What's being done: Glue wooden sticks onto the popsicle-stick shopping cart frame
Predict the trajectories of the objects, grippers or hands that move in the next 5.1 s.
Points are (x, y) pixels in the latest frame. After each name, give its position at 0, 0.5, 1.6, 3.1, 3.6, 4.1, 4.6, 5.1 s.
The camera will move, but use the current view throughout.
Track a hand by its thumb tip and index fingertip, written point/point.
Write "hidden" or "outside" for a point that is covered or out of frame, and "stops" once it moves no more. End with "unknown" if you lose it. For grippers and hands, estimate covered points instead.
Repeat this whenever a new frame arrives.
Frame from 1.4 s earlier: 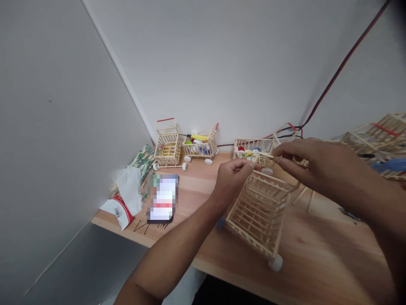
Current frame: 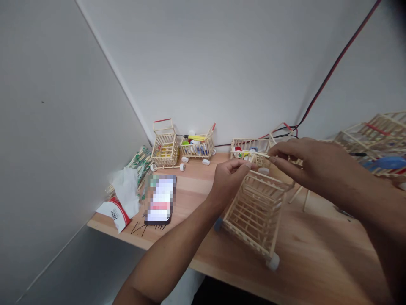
thin wooden handle stick: (262, 155) (262, 155) (262, 155) (262, 154) (265, 153) (272, 154) (278, 158) (293, 164)
unfinished wooden cart with blue and white wheels: (254, 213) (254, 213) (253, 213) (254, 213) (256, 213) (258, 213) (258, 215) (263, 215)
left hand: (252, 164)/(259, 168) (252, 165)/(258, 168) (252, 164)/(259, 167) (250, 161)/(257, 163) (256, 154)/(265, 142) (268, 154)/(277, 145) (272, 158)/(282, 144) (281, 159)/(299, 148)
right hand: (275, 158)/(272, 164) (276, 159)/(272, 164) (274, 159)/(272, 164) (275, 158)/(269, 161) (275, 157)/(271, 161) (276, 155)/(277, 162) (280, 149)/(279, 161) (353, 118)/(331, 136)

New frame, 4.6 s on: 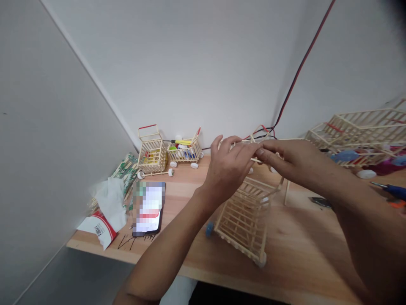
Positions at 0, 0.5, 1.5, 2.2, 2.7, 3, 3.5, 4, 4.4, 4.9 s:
thin wooden handle stick: (256, 159) (268, 164) (262, 163) (257, 161) stops
left hand: (251, 160)/(259, 146) (257, 161)/(271, 150) (237, 161)/(237, 153) (240, 168)/(243, 172) (240, 168)/(243, 173) stops
right hand: (257, 152)/(258, 162) (310, 123)/(297, 138) (282, 174)/(275, 176) (270, 168)/(272, 171) stops

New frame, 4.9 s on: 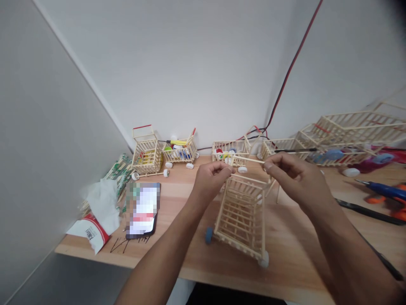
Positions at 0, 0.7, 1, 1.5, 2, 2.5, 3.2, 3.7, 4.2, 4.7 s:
right hand: (264, 164)/(265, 170) (266, 166)/(266, 171) (266, 165)/(265, 170) (266, 165)/(266, 170) (266, 165)/(267, 171) (266, 165)/(267, 171) (266, 165)/(266, 171) (265, 164)/(265, 169) (259, 165)/(258, 167) (258, 164)/(257, 168)

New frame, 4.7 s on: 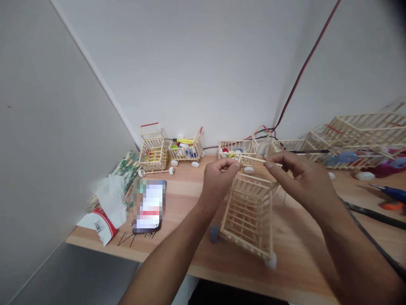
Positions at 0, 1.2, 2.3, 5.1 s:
thin wooden handle stick: (255, 158) (254, 159) (255, 159) (267, 158)
blue hot glue gun: (396, 193) (396, 193) (396, 193) outside
left hand: (241, 164)/(243, 168) (241, 164)/(243, 168) (240, 161)/(243, 151) (260, 157)/(260, 159)
right hand: (268, 164)/(266, 168) (268, 165)/(267, 169) (271, 166)/(270, 170) outside

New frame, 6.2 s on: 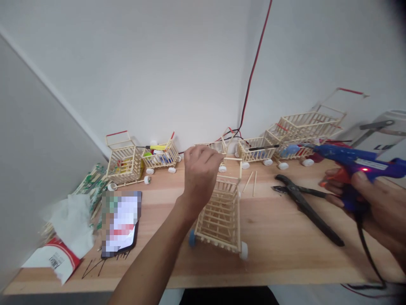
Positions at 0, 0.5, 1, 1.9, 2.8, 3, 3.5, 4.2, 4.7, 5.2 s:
blue hot glue gun: (358, 166) (307, 165) (297, 163) (293, 164) (292, 163) (292, 163) (292, 163) (294, 163) (295, 162) (301, 157)
right hand: (347, 170)/(334, 175) (305, 171)/(289, 177) (296, 168)/(284, 183) (293, 172)/(283, 184) (292, 172)/(283, 184) (292, 171)/(283, 182) (292, 172)/(283, 183) (292, 171)/(290, 184) (292, 172)/(291, 185) (305, 165)/(287, 174)

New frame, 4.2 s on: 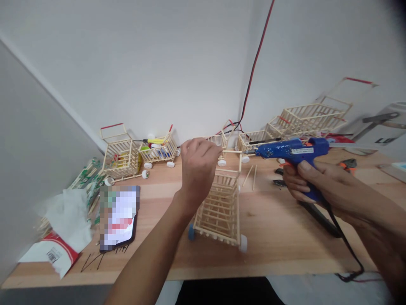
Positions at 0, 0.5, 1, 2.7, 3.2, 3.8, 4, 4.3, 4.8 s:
blue hot glue gun: (298, 155) (298, 155) (306, 149) hidden (369, 184) stops
right hand: (295, 164)/(291, 177) (295, 165)/(292, 179) (310, 157)/(290, 167) (338, 162)/(325, 165) (240, 167)/(238, 171) (238, 167)/(241, 175) stops

